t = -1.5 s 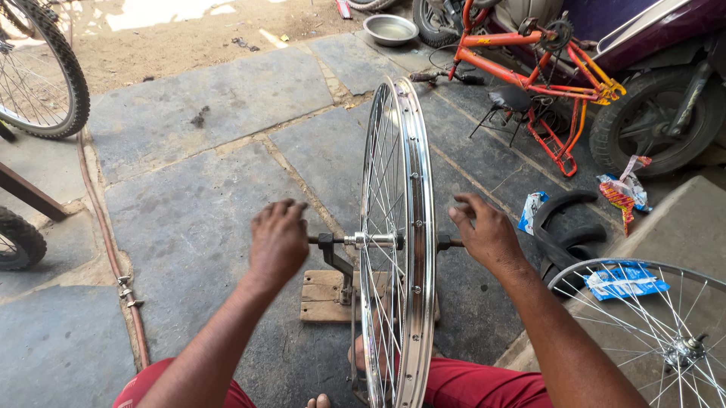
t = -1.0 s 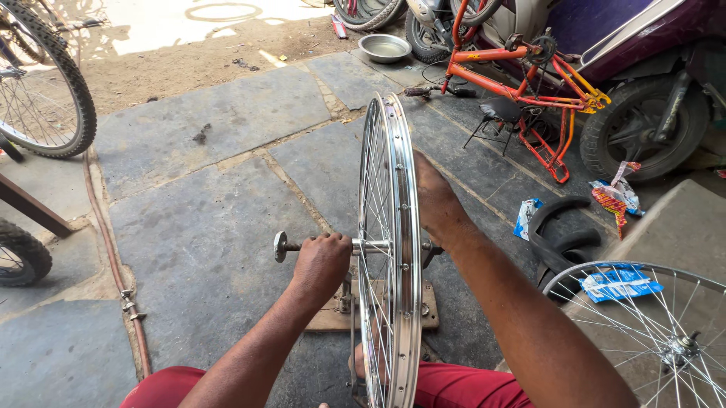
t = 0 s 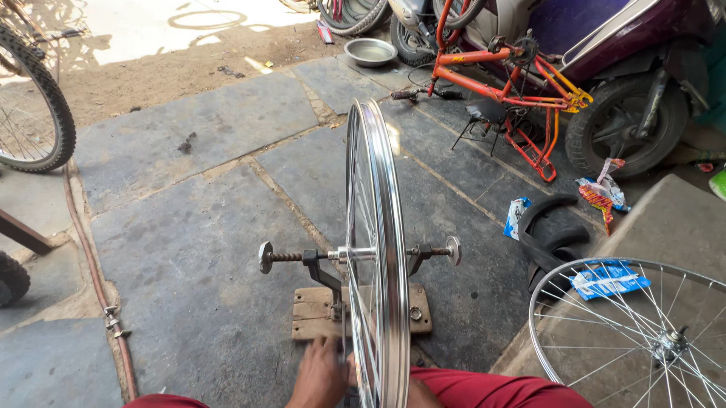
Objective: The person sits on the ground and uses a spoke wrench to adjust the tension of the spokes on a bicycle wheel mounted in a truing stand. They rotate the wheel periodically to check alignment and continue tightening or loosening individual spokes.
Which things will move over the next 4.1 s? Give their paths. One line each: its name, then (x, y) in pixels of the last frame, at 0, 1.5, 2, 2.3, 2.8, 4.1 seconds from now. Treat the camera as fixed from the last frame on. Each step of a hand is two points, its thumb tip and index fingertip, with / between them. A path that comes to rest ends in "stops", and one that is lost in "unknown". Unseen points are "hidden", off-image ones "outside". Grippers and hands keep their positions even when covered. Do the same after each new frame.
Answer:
left hand: (357, 349)/(343, 311) (344, 364)/(352, 371) (346, 363)/(353, 364) (343, 367)/(347, 366) (348, 364)/(351, 369) outside
right hand: (369, 364)/(364, 367) (380, 366)/(368, 393) (383, 386)/(378, 385) (382, 374)/(369, 379) (399, 327)/(406, 318) (403, 270)/(409, 253)

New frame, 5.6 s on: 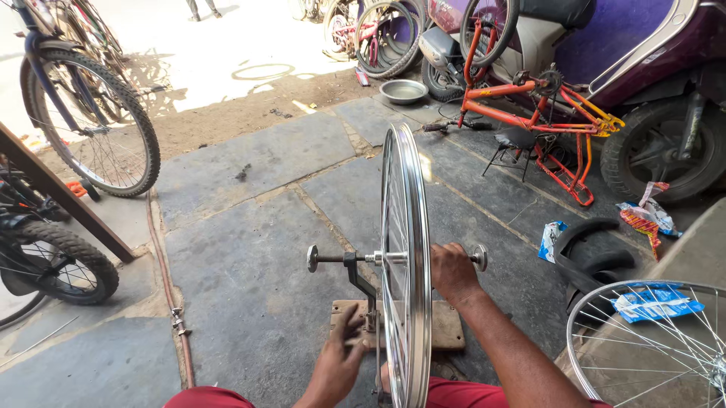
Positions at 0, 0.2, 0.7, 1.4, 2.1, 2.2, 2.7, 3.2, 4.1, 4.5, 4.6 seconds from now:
left hand: (376, 322)/(360, 281) (369, 325)/(363, 306) (408, 346)/(389, 368) (397, 386)/(384, 399) (410, 382)/(406, 392) (410, 380)/(397, 386) (335, 288)/(360, 306) (348, 277)/(366, 294) (363, 297)/(377, 316) (374, 378)/(375, 393) (378, 383)/(376, 390)
right hand: (421, 244)/(423, 255) (425, 248)/(415, 239) (406, 367)/(413, 358) (388, 393)/(400, 391) (389, 385)/(397, 387) (391, 386)/(400, 388) (391, 379)/(401, 379) (411, 369)/(417, 364) (402, 375)/(406, 364) outside/(410, 397) (413, 406)/(409, 406)

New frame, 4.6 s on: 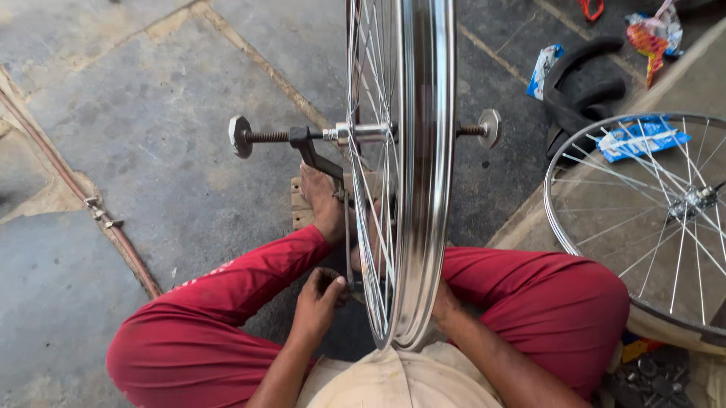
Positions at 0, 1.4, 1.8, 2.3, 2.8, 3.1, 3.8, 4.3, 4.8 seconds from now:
metal clamp screw with knob: (489, 128) (489, 128) (489, 128) (504, 128) (493, 127) (494, 130) (495, 118) (481, 129) (496, 130)
left hand: (352, 262)/(350, 267) (327, 232)/(341, 245) (258, 110)/(197, 64) (252, 68)/(264, 102) (256, 85)/(262, 90) (268, 96)/(270, 117) (262, 70)/(258, 75) (260, 103)/(270, 112) (340, 242)/(327, 250)
right hand: (389, 271)/(384, 270) (387, 262)/(375, 272) (492, 100)/(511, 72) (458, 83)/(459, 95) (466, 77)/(462, 92) (456, 93)/(453, 124) (447, 68)/(448, 92) (452, 79)/(450, 109) (439, 209)/(431, 213)

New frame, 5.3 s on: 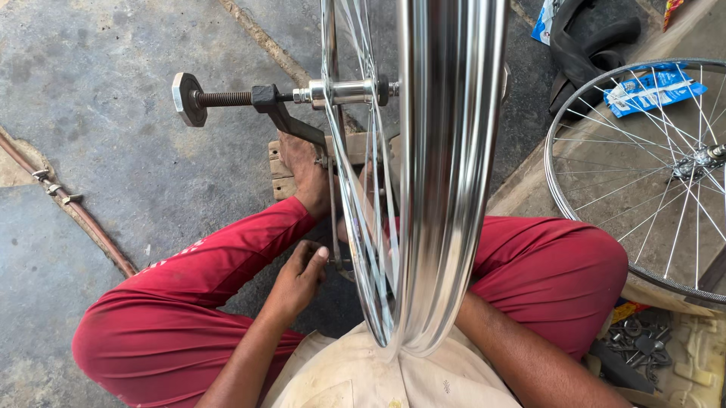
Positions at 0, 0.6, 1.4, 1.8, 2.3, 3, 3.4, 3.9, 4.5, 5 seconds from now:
chrome spoked bicycle wheel: (411, 119) (411, 119) (411, 119) (411, 119) (411, 119) (412, 123) (410, 124) (421, 127) (432, 134) (426, 133)
left hand: (334, 236)/(334, 246) (328, 231)/(332, 246) (320, 256)/(321, 245) (361, 314)/(357, 287) (332, 246)/(328, 254) (353, 305)/(347, 283) (361, 317)/(358, 297) (374, 355)/(367, 325) (371, 334)/(364, 309) (362, 322)/(361, 298)
right hand: (378, 246)/(370, 254) (373, 246)/(365, 252) (380, 236)/(373, 239) (380, 237)/(372, 239) (381, 240)/(373, 241) (385, 234)/(377, 232) (388, 239)/(380, 236) (390, 240)/(382, 235) (403, 243)/(395, 237) (401, 237)/(393, 229)

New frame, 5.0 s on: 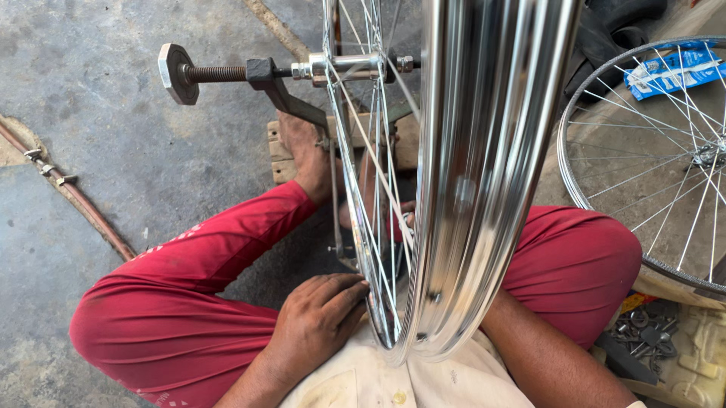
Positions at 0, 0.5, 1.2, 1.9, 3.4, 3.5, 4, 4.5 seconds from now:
chrome spoked bicycle wheel: (437, 113) (455, 116) (440, 117) (437, 115) (420, 114) (410, 114) (418, 111) (408, 107)
small round metal spoke wrench: hidden (383, 252) (377, 250) (373, 246) (358, 255) (358, 254) (361, 264) (355, 220)
left hand: (364, 310)/(363, 286) (365, 305)/(362, 281) (362, 300)/(360, 277) (361, 292)/(358, 270) (347, 278)/(344, 266) (349, 267)/(343, 251) (357, 264)/(372, 258) (353, 231)/(346, 220)
right hand: (405, 223)/(397, 215) (381, 252)/(376, 242) (372, 246)/(367, 243) (371, 241)/(372, 232) (371, 252)/(365, 238) (375, 251)/(368, 239) (398, 340)/(389, 322) (393, 319)/(387, 301)

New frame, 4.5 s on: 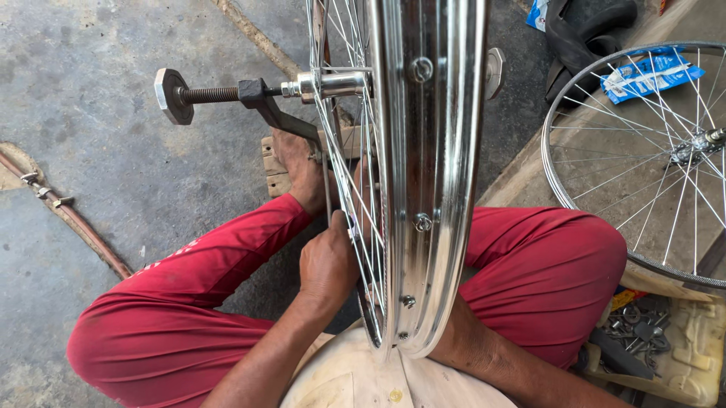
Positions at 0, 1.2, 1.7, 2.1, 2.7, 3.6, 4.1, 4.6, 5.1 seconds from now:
chrome spoked bicycle wheel: (395, 119) (408, 120) (413, 123) (406, 125) (400, 120) (385, 120) (401, 121) (395, 118) (409, 121)
small round metal spoke wrench: (349, 230) (337, 233) (352, 245) (356, 253) (349, 241) (350, 224) (365, 303) (347, 238) (349, 248)
left hand: (348, 241)/(340, 230) (326, 235)/(329, 220) (351, 255)/(347, 241) (355, 258)/(357, 248) (357, 255)/(352, 224) (349, 233)/(345, 230) (354, 308)/(381, 293) (353, 254)/(345, 233) (351, 259)/(345, 239)
right hand: (390, 326)/(384, 308) (393, 336)/(385, 307) (392, 337)/(388, 313) (393, 339)/(388, 318) (396, 341)/(391, 320) (385, 317)/(382, 297) (403, 365)/(401, 341) (399, 298)/(381, 283) (401, 285)/(376, 282)

